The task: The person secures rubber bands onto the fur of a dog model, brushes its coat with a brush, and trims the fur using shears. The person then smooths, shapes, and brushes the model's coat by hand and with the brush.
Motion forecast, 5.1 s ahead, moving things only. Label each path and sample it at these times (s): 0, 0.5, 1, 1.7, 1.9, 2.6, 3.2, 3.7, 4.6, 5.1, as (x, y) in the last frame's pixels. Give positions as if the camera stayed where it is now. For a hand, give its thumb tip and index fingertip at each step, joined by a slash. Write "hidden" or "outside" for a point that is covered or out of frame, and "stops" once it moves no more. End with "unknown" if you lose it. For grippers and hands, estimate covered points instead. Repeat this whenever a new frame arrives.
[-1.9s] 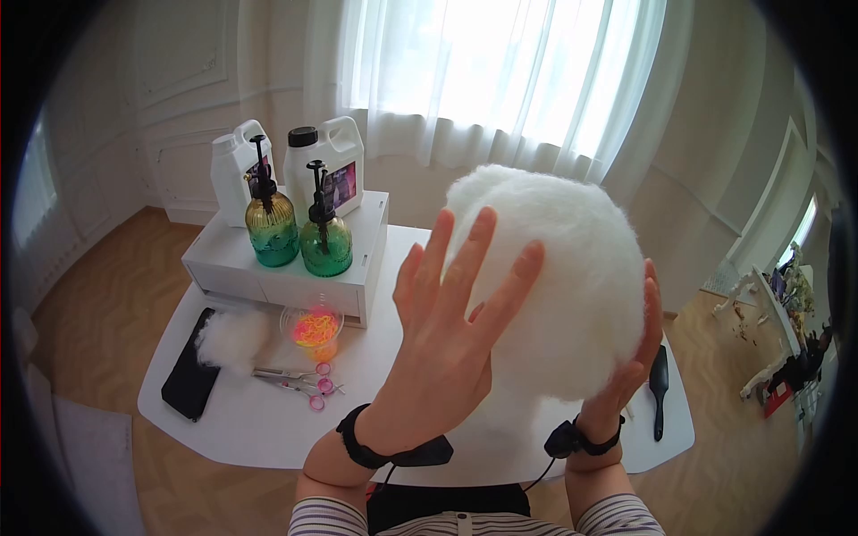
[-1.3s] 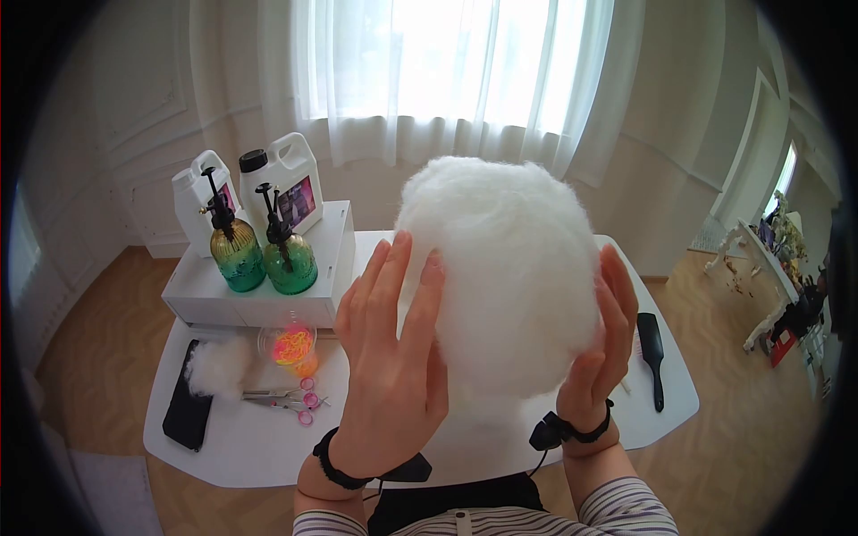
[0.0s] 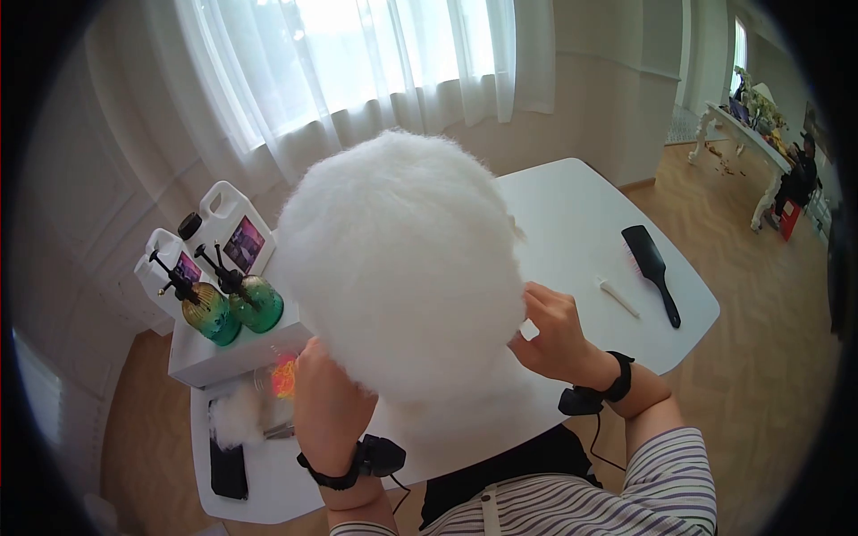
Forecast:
fluffy white dog model: (409, 281) (426, 285) (444, 269) (467, 243) (471, 239) (478, 241) (478, 241) (482, 248) (490, 236) (486, 239)
left hand: (358, 361)/(359, 345) (368, 361)/(359, 364) (377, 365)/(347, 357) (416, 383)/(389, 371) (427, 379)/(400, 369) (440, 394)/(428, 360) (462, 405)/(440, 359) (379, 273)/(353, 260) (380, 234)/(365, 218) (368, 255)/(354, 230)
right hand: (498, 319)/(507, 311) (486, 356)/(490, 353) (498, 353)/(489, 337) (519, 341)/(511, 328) (510, 335)/(504, 314) (528, 311)/(524, 290) (521, 329)/(514, 315) (513, 328)/(509, 315) (531, 319)/(516, 312) (519, 331)/(517, 324)

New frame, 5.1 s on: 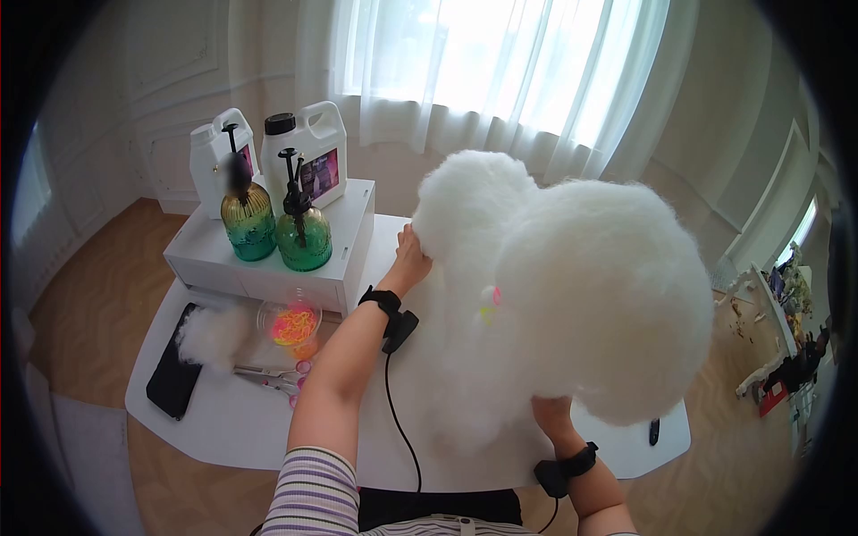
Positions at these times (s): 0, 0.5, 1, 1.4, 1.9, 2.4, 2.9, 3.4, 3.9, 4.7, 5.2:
fluffy white dog model: (543, 295) (534, 301) (538, 300) (535, 298) (533, 288) (519, 285) (516, 286) (516, 285) (543, 295) (560, 300) (566, 315)
long silver grooming shears: (277, 385) (277, 385) (277, 385) (277, 385) (277, 385) (265, 386) (265, 388) (269, 396) (275, 386) (520, 479) (537, 478)
left hand: (423, 252)/(423, 222) (424, 257)/(401, 233) (445, 424)/(449, 388) (462, 428)/(464, 391) (411, 453)/(415, 420) (422, 430)/(417, 401) (424, 411)/(417, 391) (426, 390)/(419, 383) (452, 416)/(444, 398) (458, 428)/(441, 400) (455, 428)/(437, 403)
right hand: (532, 388)/(534, 381) (526, 398)/(527, 389) (517, 399)/(521, 384) (518, 437)/(528, 420) (314, 415)/(305, 403) (302, 388)/(294, 382) (296, 398)/(293, 388) (309, 399)/(306, 394) (326, 408)/(319, 399) (522, 533)/(512, 504) (534, 524)/(519, 494)

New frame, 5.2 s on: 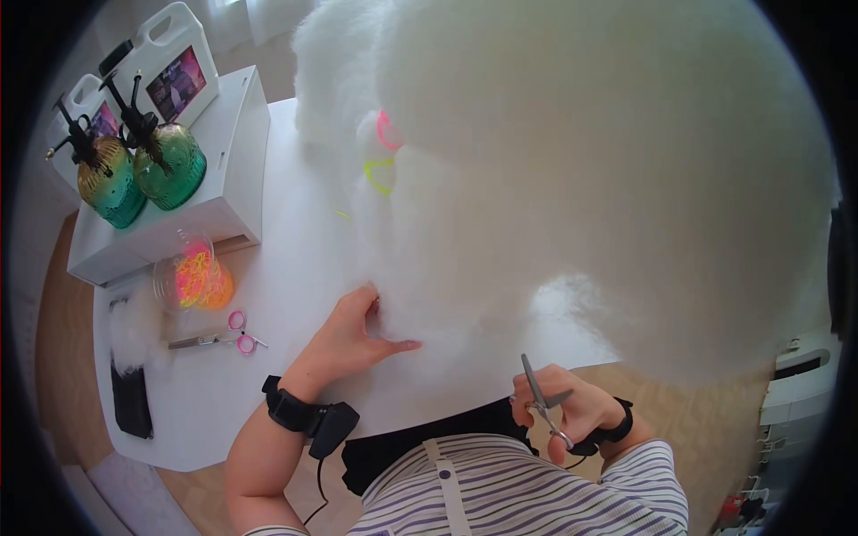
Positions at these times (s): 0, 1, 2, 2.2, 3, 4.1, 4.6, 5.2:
fluffy white dog model: (536, 167) (513, 141) (515, 142) (516, 138) (518, 143) (437, 171) (345, 142) (371, 132)
long silver grooming shears: (542, 405) (442, 370) (448, 388) (429, 381) (439, 379) (546, 399) (547, 322) (573, 291)
left hand: (419, 346)/(387, 317) (416, 345)/(395, 306) (416, 355)/(396, 306) (416, 354)/(393, 309) (413, 353)/(395, 310) (386, 351)/(372, 322) (387, 350)/(380, 319) (401, 357)/(389, 318)
right hand: (549, 467)/(520, 420) (448, 447)/(455, 426) (459, 454)/(467, 428) (438, 444)/(453, 421) (421, 442)/(428, 405) (553, 414)/(535, 416) (550, 366)/(544, 372) (584, 349)/(568, 351)

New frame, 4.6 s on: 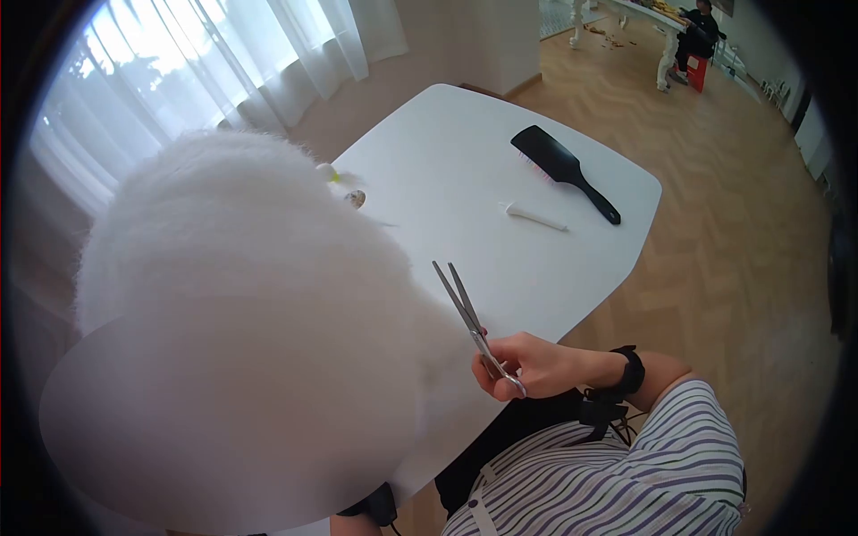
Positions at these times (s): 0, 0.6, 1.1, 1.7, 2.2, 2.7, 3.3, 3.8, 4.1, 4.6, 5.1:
fluffy white dog model: (255, 315) (257, 303) (332, 269) (331, 241) (329, 241) (306, 256) (287, 277) (322, 246) (324, 242) (322, 242) (318, 245)
long silver grooming shears: (479, 339) (461, 316) (481, 415) (391, 456) (373, 456) (277, 458) (246, 441) (339, 466) (418, 468) (431, 462) (408, 454)
left hand: (387, 427)/(370, 408) (393, 430)/(371, 406) (397, 423)/(374, 405) (399, 423)/(371, 394) (399, 420)/(372, 399) (388, 432)/(366, 393) (381, 442)/(374, 423) (394, 426)/(369, 403) stops
right hand: (479, 390)/(492, 390) (461, 385)/(475, 377) (493, 453)/(500, 431) (430, 507)/(427, 478) (407, 520)/(408, 490) (302, 505)/(332, 498) (249, 455)/(301, 478) (370, 523)/(382, 500) (459, 533)/(455, 485) outside/(452, 485) (435, 506)/(437, 476)

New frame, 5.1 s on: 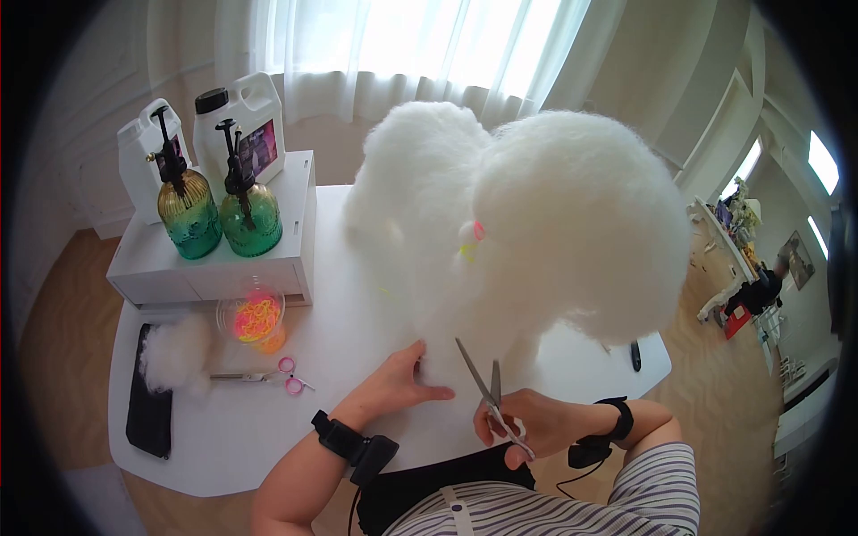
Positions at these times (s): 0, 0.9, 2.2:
fluffy white dog model: (509, 234) (514, 230) (475, 250)
long silver grooming shears: (495, 409) (413, 333) (570, 393)
left hand: (451, 394)/(431, 361) (443, 388)/(440, 364) (448, 375)/(429, 337)
right hand: (489, 465)/(499, 440) (422, 358)/(414, 403) (563, 405)/(563, 401)

